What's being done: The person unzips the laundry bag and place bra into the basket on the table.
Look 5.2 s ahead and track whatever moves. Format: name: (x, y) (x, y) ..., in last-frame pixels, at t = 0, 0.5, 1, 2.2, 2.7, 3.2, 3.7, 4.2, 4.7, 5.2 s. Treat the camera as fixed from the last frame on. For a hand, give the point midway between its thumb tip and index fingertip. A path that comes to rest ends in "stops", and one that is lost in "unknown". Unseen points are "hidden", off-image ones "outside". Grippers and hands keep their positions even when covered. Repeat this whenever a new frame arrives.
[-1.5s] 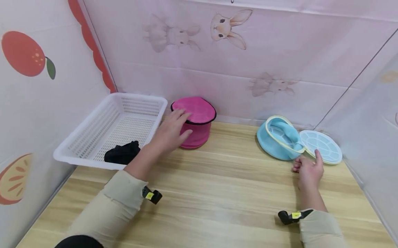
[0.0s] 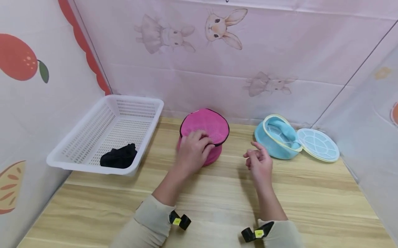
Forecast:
pink mesh laundry bag: (204, 136) (210, 140) (217, 143) (213, 142) (216, 142) (218, 143) (218, 144) (216, 143) (221, 144) (220, 146)
left hand: (210, 144) (218, 153) (212, 152) (214, 150) (215, 151) (200, 144) (205, 146) (214, 150) (207, 146) (206, 146)
right hand: (246, 146) (226, 140) (235, 141) (216, 150) (220, 150) (226, 148) (226, 146) (218, 149) (227, 148) (227, 147)

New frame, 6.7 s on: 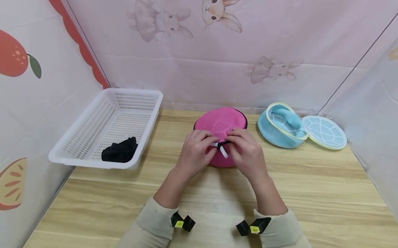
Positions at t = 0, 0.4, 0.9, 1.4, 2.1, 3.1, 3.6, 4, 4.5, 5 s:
right hand: (225, 139) (223, 142) (216, 146) (216, 144) (219, 142) (223, 140) (219, 142) (216, 143) (220, 141) (222, 138)

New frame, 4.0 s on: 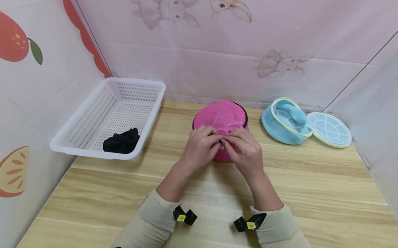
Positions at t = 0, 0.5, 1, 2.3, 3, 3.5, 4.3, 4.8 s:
right hand: (220, 139) (224, 137) (227, 133) (223, 137) (229, 134) (229, 134) (226, 136) (230, 134)

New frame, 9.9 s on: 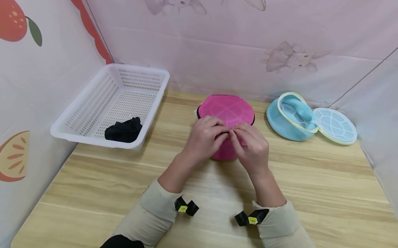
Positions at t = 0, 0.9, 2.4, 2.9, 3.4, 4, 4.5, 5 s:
left hand: (226, 132) (221, 130) (222, 129) (221, 128) (224, 132) (221, 131) (218, 128) (225, 132)

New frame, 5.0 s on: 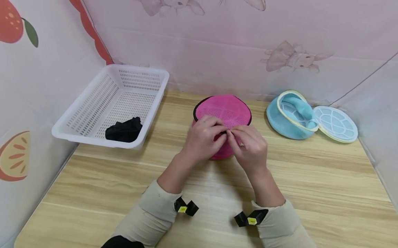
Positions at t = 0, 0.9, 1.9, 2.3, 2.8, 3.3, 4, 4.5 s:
right hand: (227, 131) (234, 127) (227, 131) (230, 131) (232, 128) (232, 128) (233, 128) (227, 131)

